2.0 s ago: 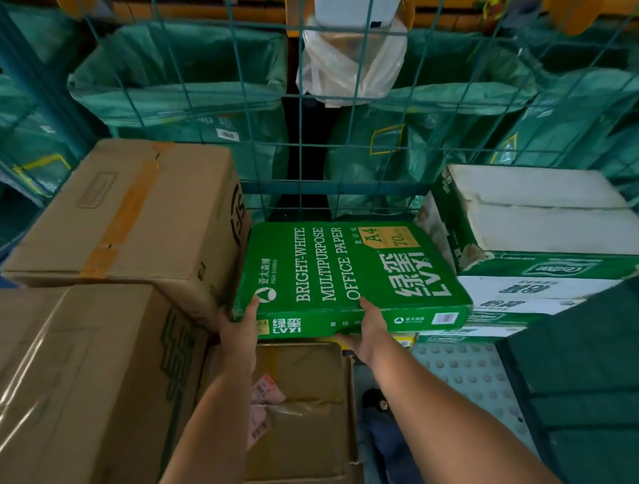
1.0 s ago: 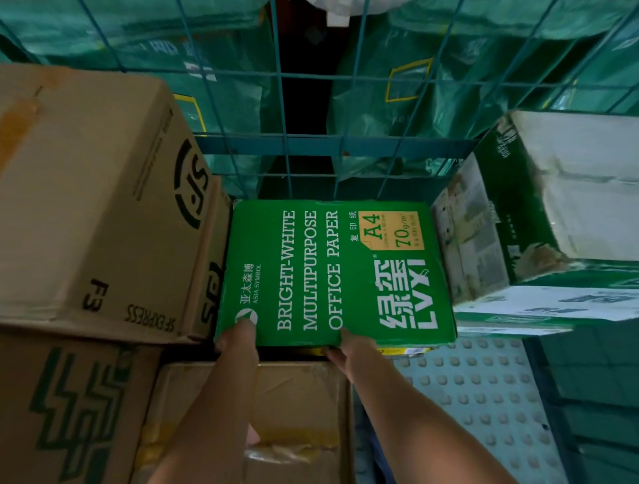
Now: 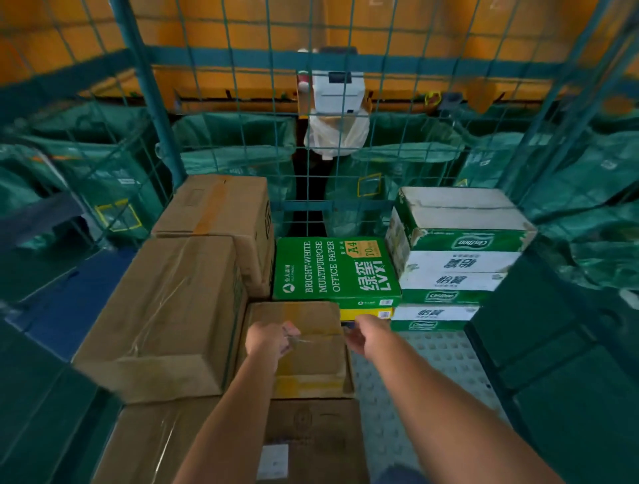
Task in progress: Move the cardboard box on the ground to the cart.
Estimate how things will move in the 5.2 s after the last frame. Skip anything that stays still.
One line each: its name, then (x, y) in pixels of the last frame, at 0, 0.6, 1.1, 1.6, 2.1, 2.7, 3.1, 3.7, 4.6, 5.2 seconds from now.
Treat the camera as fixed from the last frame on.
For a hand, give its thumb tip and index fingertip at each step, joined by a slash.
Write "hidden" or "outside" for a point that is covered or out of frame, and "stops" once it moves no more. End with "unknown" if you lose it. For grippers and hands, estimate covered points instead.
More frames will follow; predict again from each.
left hand: (272, 331)/(281, 334) outside unknown
right hand: (356, 325)/(353, 323) outside outside unknown

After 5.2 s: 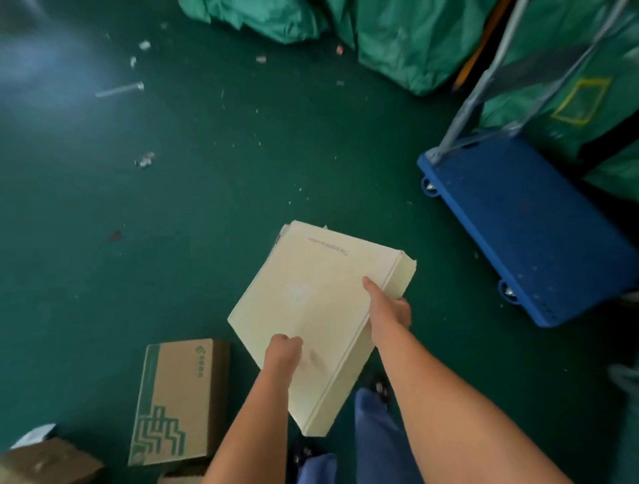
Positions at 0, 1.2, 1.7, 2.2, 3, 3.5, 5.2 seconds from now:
flat pale yellow box: (319, 319) hidden hidden hidden hidden outside outside

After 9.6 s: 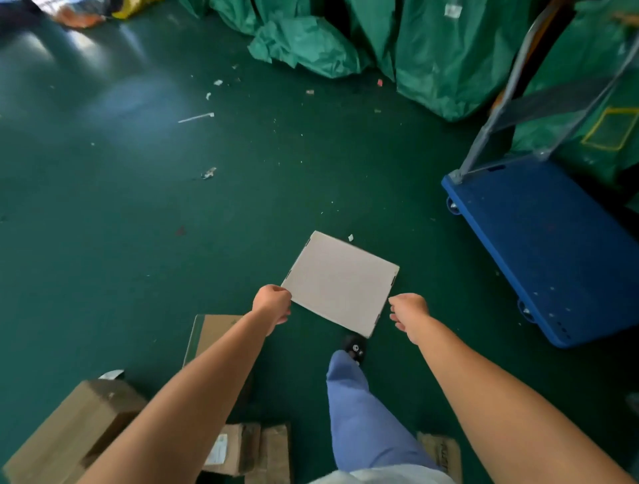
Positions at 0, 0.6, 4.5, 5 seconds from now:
left hand: (281, 298)/(288, 296) (297, 282)/(300, 282) unknown
right hand: (396, 306)/(393, 306) (361, 299)/(369, 304) unknown

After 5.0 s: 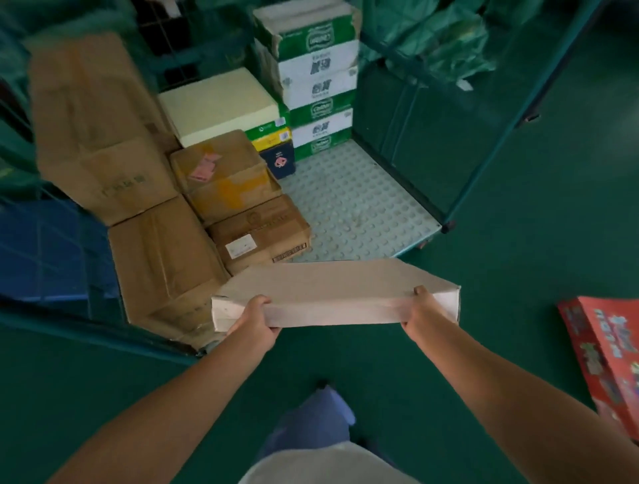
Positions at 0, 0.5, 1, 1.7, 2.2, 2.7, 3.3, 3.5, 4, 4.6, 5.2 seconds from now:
flat white cardboard box: hidden (327, 198) (307, 101) (234, 37) (225, 40) (220, 57) (224, 69) (221, 66) (219, 79) (218, 83) (226, 74)

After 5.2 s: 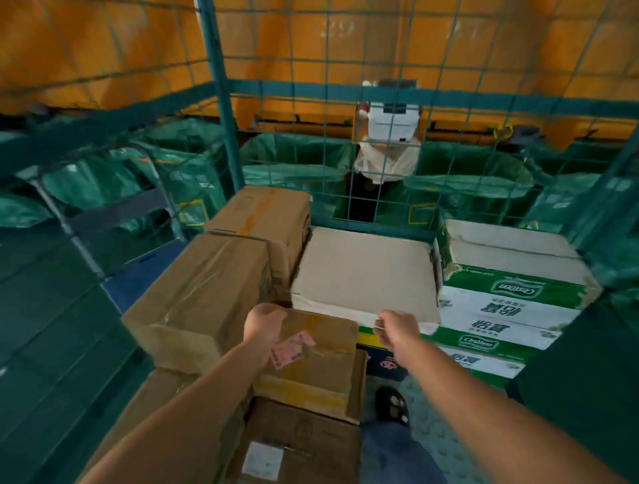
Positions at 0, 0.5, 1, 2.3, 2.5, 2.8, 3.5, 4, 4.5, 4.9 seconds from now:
left hand: (281, 312)/(283, 310) (159, 482)/(166, 473) unknown
right hand: (380, 319)/(377, 320) (282, 405)/(279, 408) outside outside outside outside outside outside outside outside

